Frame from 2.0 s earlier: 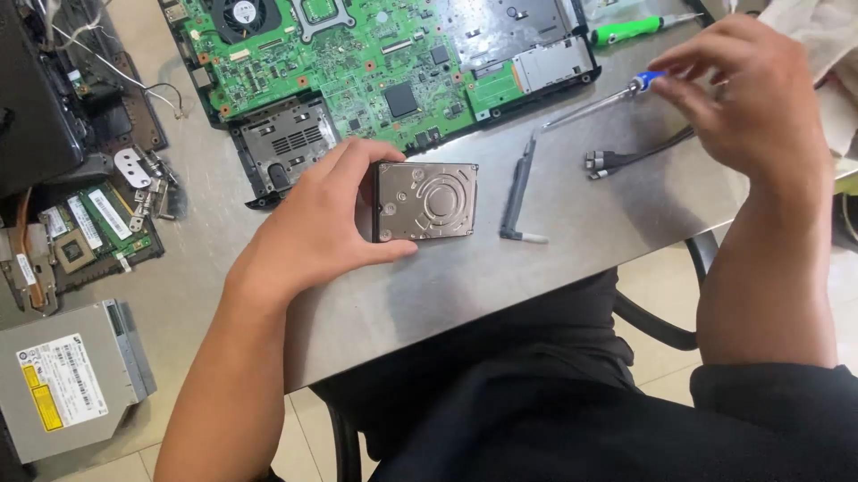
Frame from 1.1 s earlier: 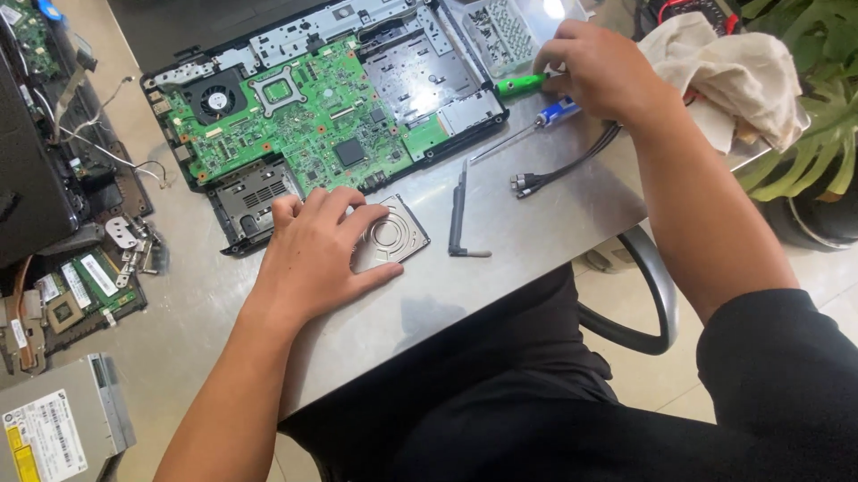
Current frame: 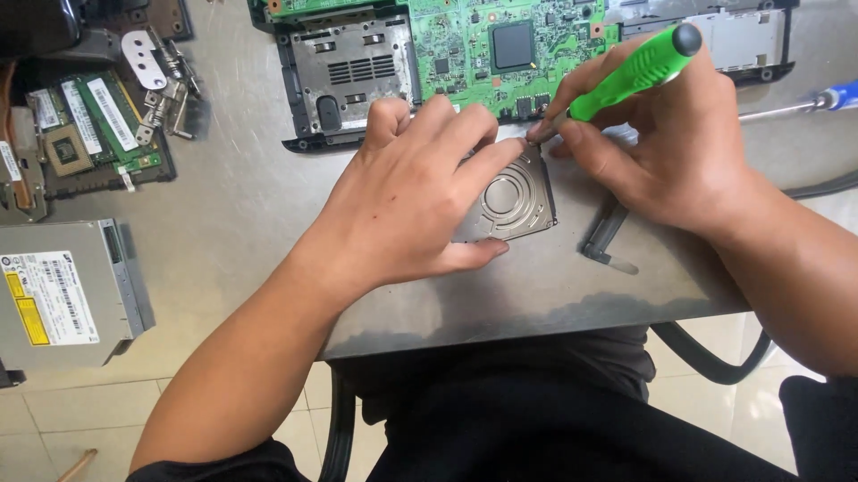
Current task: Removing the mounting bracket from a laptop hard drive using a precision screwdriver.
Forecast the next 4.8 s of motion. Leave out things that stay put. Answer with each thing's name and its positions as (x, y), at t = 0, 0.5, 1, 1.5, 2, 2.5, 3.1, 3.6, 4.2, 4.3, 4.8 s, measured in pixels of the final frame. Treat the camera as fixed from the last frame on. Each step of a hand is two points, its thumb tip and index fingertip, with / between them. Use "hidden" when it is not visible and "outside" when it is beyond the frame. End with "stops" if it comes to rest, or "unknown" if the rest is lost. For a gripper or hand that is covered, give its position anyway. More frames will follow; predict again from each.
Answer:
silver laptop hard drive: (499, 198) (531, 218) (531, 218) (531, 218) (531, 218) (496, 199) (498, 203) (497, 206) (504, 206) (503, 205) (494, 210)
green precision screwdriver: (619, 80) (596, 93) (613, 97) (606, 119) (598, 116) (607, 95) (608, 105) (599, 107) (615, 103) (613, 105) (607, 130)
left hand: (494, 249)/(500, 151) (587, 130)/(602, 21) (605, 103)/(663, 65) (630, 137)/(637, 93) (593, 136)/(592, 69) (512, 186)/(499, 139) (515, 190)/(513, 148) (522, 166)/(501, 149) (536, 133)/(534, 124) (535, 140)/(541, 122) (532, 156)/(529, 140)
right hand: (562, 121)/(592, 76) (557, 143)/(555, 107) (560, 133)/(574, 108) (562, 160)/(613, 63) (629, 117)/(605, 76) (682, 86)/(623, 51) (650, 140)/(637, 57) (636, 88)/(638, 67) (635, 108)/(668, 39) (652, 131)/(639, 56) (607, 134)/(621, 83)

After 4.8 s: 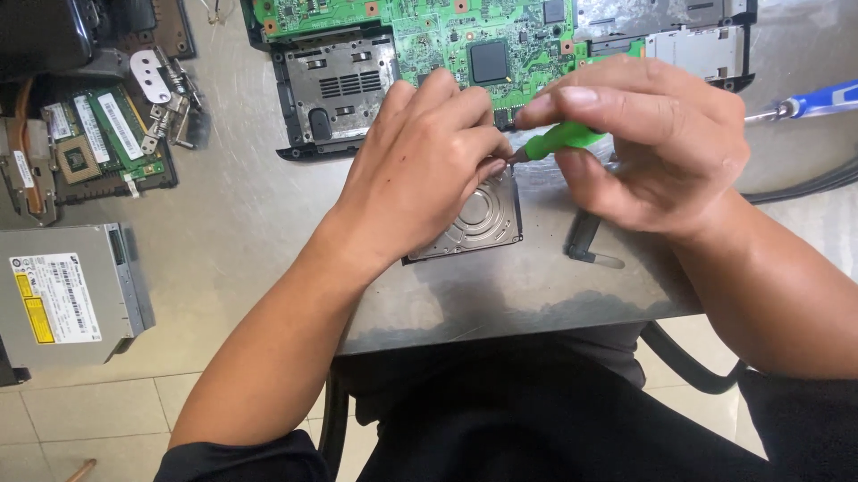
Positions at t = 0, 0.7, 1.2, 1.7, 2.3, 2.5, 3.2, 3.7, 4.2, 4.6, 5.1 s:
silver laptop hard drive: (466, 214) (462, 217) (463, 217) (462, 218) (488, 230) (488, 230) (442, 261) (447, 256) (448, 257) (451, 259) (443, 266)
green precision screwdriver: (560, 139) (561, 124) (562, 128) (574, 127) (673, 71) (663, 78) (588, 177) (561, 178) (545, 182) (520, 218) (525, 203)
left hand: (505, 164)/(502, 149) (506, 165)/(491, 153) (506, 161)/(488, 148) (502, 171)/(488, 151) (530, 146)/(508, 177) (525, 159)/(521, 155) (484, 236)/(420, 187) (483, 229)/(458, 185) (482, 233)/(467, 199) (482, 228)/(474, 197) (515, 223)/(525, 204)
right hand: (560, 143)/(566, 97) (582, 150)/(576, 71) (572, 129)/(588, 91) (599, 121)/(608, 90) (725, 59)/(752, 15) (710, 62)/(738, 27) (575, 184)/(629, 134) (548, 200)/(592, 145) (530, 211)/(563, 146) (539, 259)/(505, 202) (542, 257)/(540, 194)

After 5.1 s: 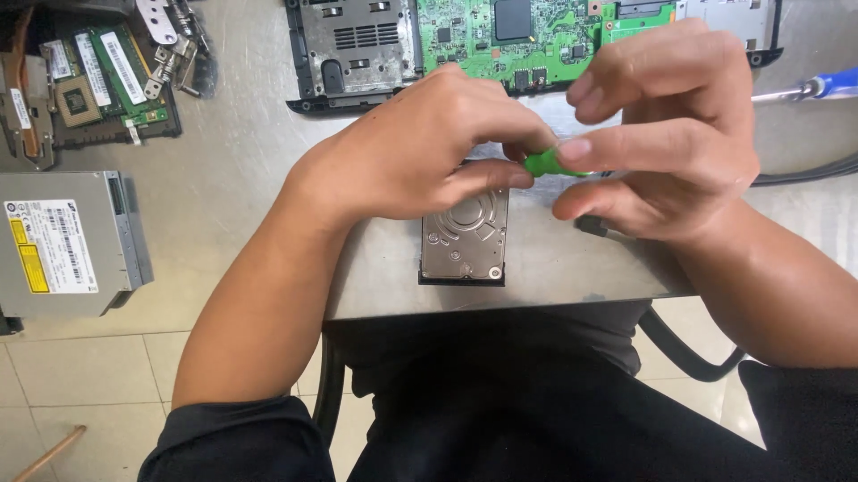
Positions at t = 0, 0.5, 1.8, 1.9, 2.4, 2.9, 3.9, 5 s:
green precision screwdriver: (551, 162) (556, 150) (562, 164) (567, 140) (548, 145) (559, 135) (561, 132) (707, 70)
left hand: (537, 186)/(548, 165) (561, 199)/(531, 146) (550, 173)/(535, 147) (546, 165)/(540, 146) (548, 181)/(538, 155) (488, 178)/(490, 167) (495, 187)/(489, 169) (482, 119)/(492, 164)
right hand: (568, 214)/(570, 149) (583, 158)/(591, 128) (566, 195)/(552, 135) (573, 155)/(583, 91) (596, 201)/(558, 116) (596, 137)/(596, 87) (567, 140)/(591, 101) (748, 69)/(813, 5)

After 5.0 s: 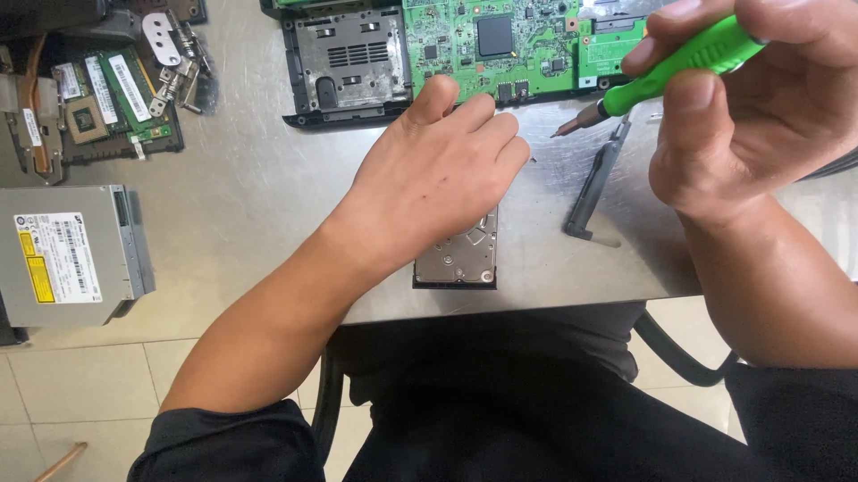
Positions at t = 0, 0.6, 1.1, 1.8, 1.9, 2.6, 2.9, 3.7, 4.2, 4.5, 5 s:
silver laptop hard drive: (457, 238) (461, 228) (466, 235) (468, 247) (471, 247) (470, 252) (474, 253) (468, 248) (472, 247) (488, 249) (487, 245)
green precision screwdriver: (664, 78) (707, 75) (698, 86) (542, 187) (540, 186) (512, 189) (524, 200) (524, 203) (535, 197) (529, 195) (544, 205)
left hand: (467, 129)/(478, 171) (498, 128)/(490, 159) (472, 240)/(494, 212) (479, 284)/(468, 260) (479, 286)/(479, 244) (518, 276)/(478, 243) (517, 277)/(482, 240) (550, 277)/(489, 239) (526, 265)/(498, 222) (491, 226)/(483, 232) (488, 211)/(495, 206)
right hand: (699, 77)/(750, 17) (751, 68)/(805, 21) (738, 76)/(803, 4) (535, 180)/(579, 113) (535, 185)/(572, 116) (526, 207)/(511, 167) (516, 222)/(527, 173) (564, 175)/(503, 157) (554, 171)/(538, 132) (545, 173)/(534, 139) (526, 238)/(520, 179)

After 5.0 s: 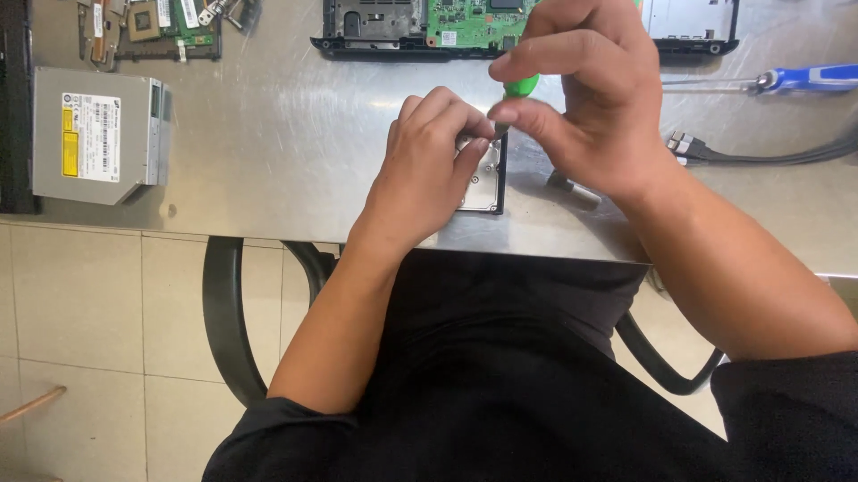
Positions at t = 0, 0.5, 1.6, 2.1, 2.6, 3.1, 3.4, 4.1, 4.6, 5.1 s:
silver laptop hard drive: (475, 174) (473, 176) (486, 176) (483, 177) (483, 176) (489, 178) (499, 196) (494, 188) (488, 184) (478, 181)
green precision screwdriver: (517, 88) (510, 86) (551, 58) (521, 85) (521, 87) (550, 57) (594, 31) (616, 17) (604, 30) (534, 97)
left hand: (480, 143)/(486, 138) (485, 140)/(486, 142) (488, 147)/(490, 144) (485, 142)/(489, 136) (483, 142)/(489, 139) (502, 145)/(492, 141) (471, 125)/(490, 158) (470, 127)/(483, 152) (509, 149)/(498, 147) (501, 176)/(492, 149)
right hand: (498, 114)/(501, 67) (519, 67)/(502, 41) (569, 40)/(574, 8) (529, 74)/(521, 38) (537, 73)/(519, 41) (575, 37)/(568, 11) outside outside outside (548, 73)/(547, 55)

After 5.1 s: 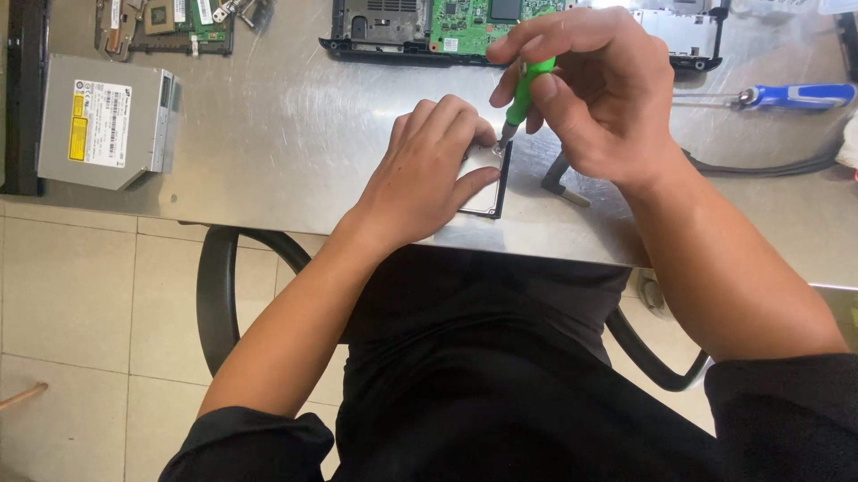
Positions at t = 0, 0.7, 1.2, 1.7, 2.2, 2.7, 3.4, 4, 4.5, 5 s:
left hand: (495, 176)/(486, 149) (495, 176)/(490, 148) (498, 176)/(491, 149) (495, 173)/(491, 147) (487, 152)/(488, 147) (485, 149)/(486, 144) (474, 147)/(466, 148) (475, 145)/(462, 148) (467, 137)/(464, 143) (458, 135)/(468, 135)
right hand: (539, 72)/(538, 55) (541, 74)/(536, 55) (514, 107)/(515, 79) (542, 78)/(508, 49) (495, 89)/(491, 51) (528, 83)/(515, 47) (506, 143)/(512, 140) (493, 140)/(521, 134) (465, 180)/(476, 160) (462, 167)/(476, 170)

